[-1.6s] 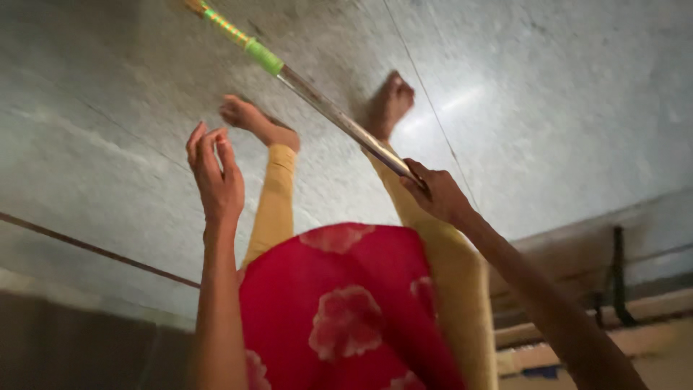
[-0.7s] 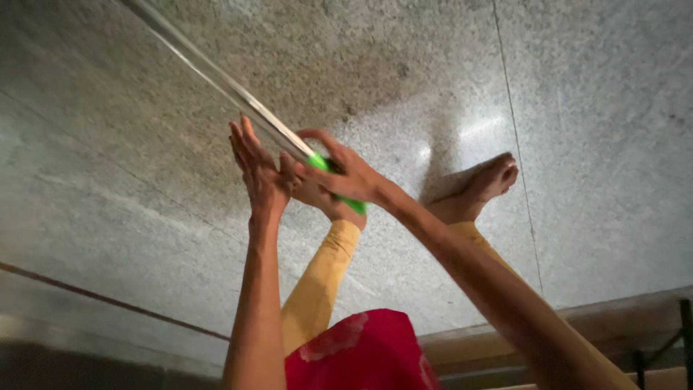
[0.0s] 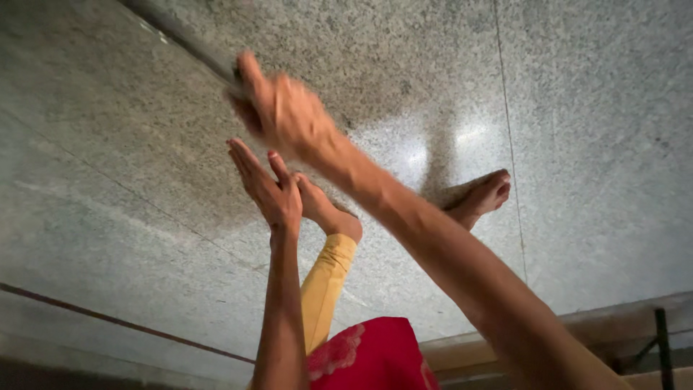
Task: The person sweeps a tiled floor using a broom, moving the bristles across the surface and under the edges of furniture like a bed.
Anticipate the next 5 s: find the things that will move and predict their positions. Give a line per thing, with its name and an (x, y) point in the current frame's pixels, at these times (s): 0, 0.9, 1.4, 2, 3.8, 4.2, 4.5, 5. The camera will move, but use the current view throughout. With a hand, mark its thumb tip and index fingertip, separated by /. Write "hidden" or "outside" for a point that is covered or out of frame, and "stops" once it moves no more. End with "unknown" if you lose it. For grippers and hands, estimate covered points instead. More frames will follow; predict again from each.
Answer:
grass broom with metal shaft and green grip: (173, 30) (431, 76) (234, 30) hidden hidden hidden hidden hidden
left hand: (279, 150)/(233, 138) (259, 155)/(219, 136) (285, 118)/(243, 85) (342, 38)/outside outside outside outside outside
right hand: (234, 101)/(246, 75) (390, 183)/(398, 172) (312, 112)/(299, 66) outside outside outside outside unknown

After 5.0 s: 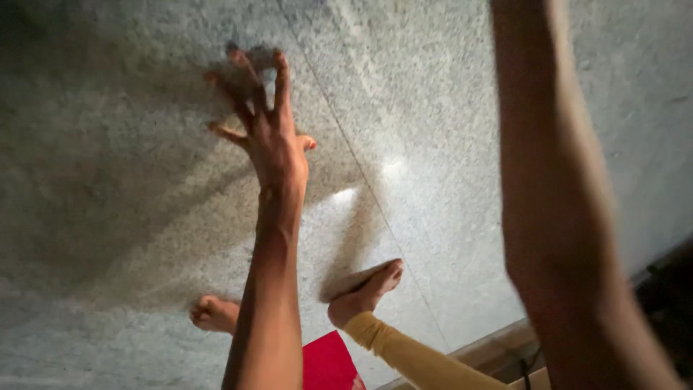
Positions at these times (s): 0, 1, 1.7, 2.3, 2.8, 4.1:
grass broom with metal shaft and green grip: hidden (200, 208) (663, 294) outside (465, 267) outside
left hand: (312, 133)/(283, 60) (205, 348)/(176, 307) outside/(262, 360) (268, 388)/(237, 370) outside outside

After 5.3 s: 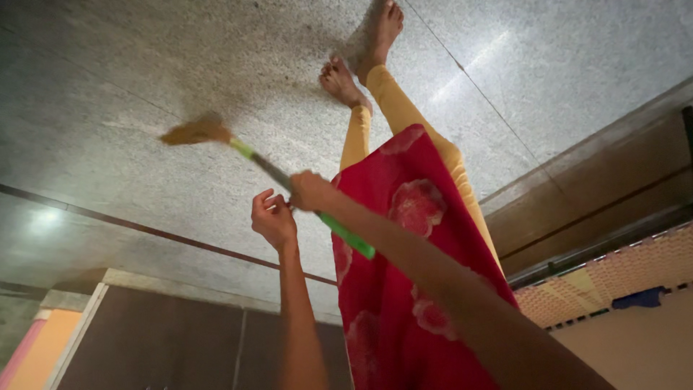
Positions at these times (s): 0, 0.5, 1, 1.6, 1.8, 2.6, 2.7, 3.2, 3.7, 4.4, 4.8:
grass broom with metal shaft and green grip: (265, 166) (552, 61) (324, 106) (447, 49) (637, 66) (535, 90) (597, 44) (692, 26) outside outside outside
left hand: (278, 196)/(270, 188) (330, 161)/(330, 154) (288, 180)/(285, 171) (353, 168)/(336, 153) (386, 156)/(369, 139) (473, 133)/(462, 130) (475, 133)/(463, 133) (474, 126)/(457, 126) (473, 114)/(458, 110) outside (472, 7)/(458, 12)
right hand: (294, 197)/(301, 189) outside/(510, 11) (395, 191)/(399, 156) (478, 106)/(472, 104) (614, 16)/(601, 35) (565, 142)/(554, 139) (619, 106)/(604, 108) outside outside outside outside

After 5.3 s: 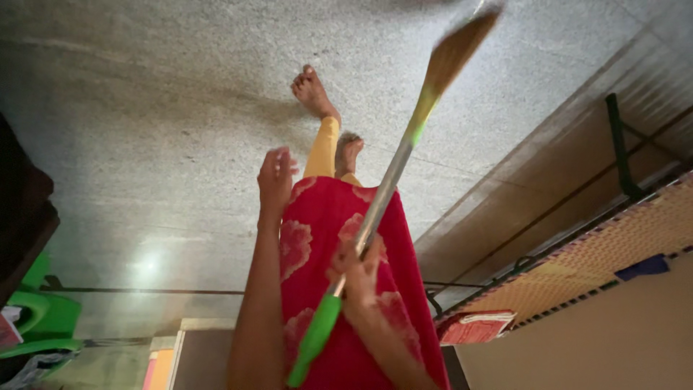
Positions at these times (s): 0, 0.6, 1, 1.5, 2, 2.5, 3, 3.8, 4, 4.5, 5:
grass broom with metal shaft and green grip: (400, 160) (383, 46) (488, 54) (452, 100) outside (569, 43) outside outside outside (429, 130) outside
left hand: (287, 157)/(288, 152) (299, 116)/(299, 113) (284, 138)/(283, 134) (303, 135)/(305, 127) (387, 115)/(385, 109) (452, 58)/(446, 51) (423, 99)/(425, 95) (411, 102)/(418, 100) (403, 114)/(410, 103) (400, 113)/(406, 103) (401, 117)/(411, 107)
right hand: (343, 239)/(358, 225) (352, 122)/(358, 117) (434, 145)/(438, 139) (442, 149)/(446, 159) (607, 111)/(606, 109) (557, 96)/(555, 106) (630, 158)/(648, 88) outside outside (508, 161)/(495, 140) outside

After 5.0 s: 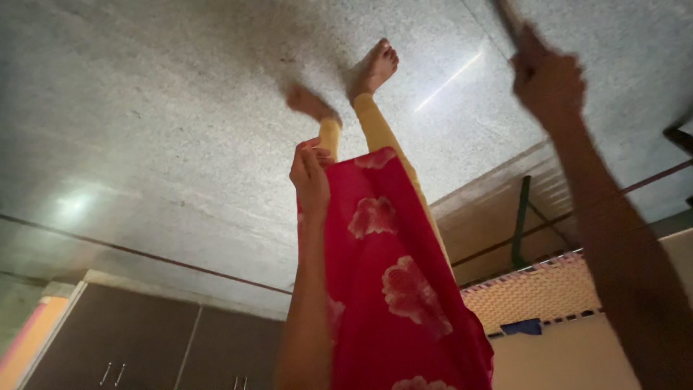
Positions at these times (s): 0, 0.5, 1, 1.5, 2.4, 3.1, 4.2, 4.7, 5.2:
grass broom with metal shaft and green grip: (511, 19) (287, 97) (337, 11) outside outside (140, 145) outside (155, 121) outside
left hand: (306, 147)/(320, 140) (273, 146)/(275, 138) (217, 144)/(214, 136) (202, 159)/(203, 150) (194, 162)/(210, 154) (195, 174)/(210, 165) (209, 154)/(204, 146) (185, 162)/(168, 160) (197, 156)/(178, 154)
right hand: (507, 66)/(518, 29) (383, 163)/(373, 133) (403, 81)/(397, 53) (381, 135)/(387, 91) (351, 68)/(354, 20) (234, 191)/(204, 163) outside (256, 157)/(240, 139) outside

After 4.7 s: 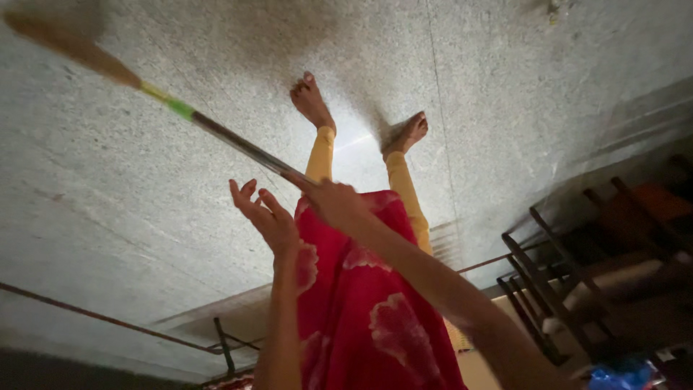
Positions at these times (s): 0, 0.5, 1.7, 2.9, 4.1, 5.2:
grass broom with metal shaft and green grip: (211, 127) (383, 34) (329, 114) (516, 101) (508, 109) (322, 201)
left hand: (261, 189)/(231, 178) (283, 188)/(252, 177) (308, 198)/(279, 182) (331, 217)/(301, 203) (361, 288)/(339, 280) (321, 330)/(310, 336)
right hand: (315, 199)/(301, 176) (383, 53)/(400, 42) (383, 229)/(380, 196) (501, 157)/(519, 135) (485, 196)/(502, 177) (370, 253)/(373, 241)

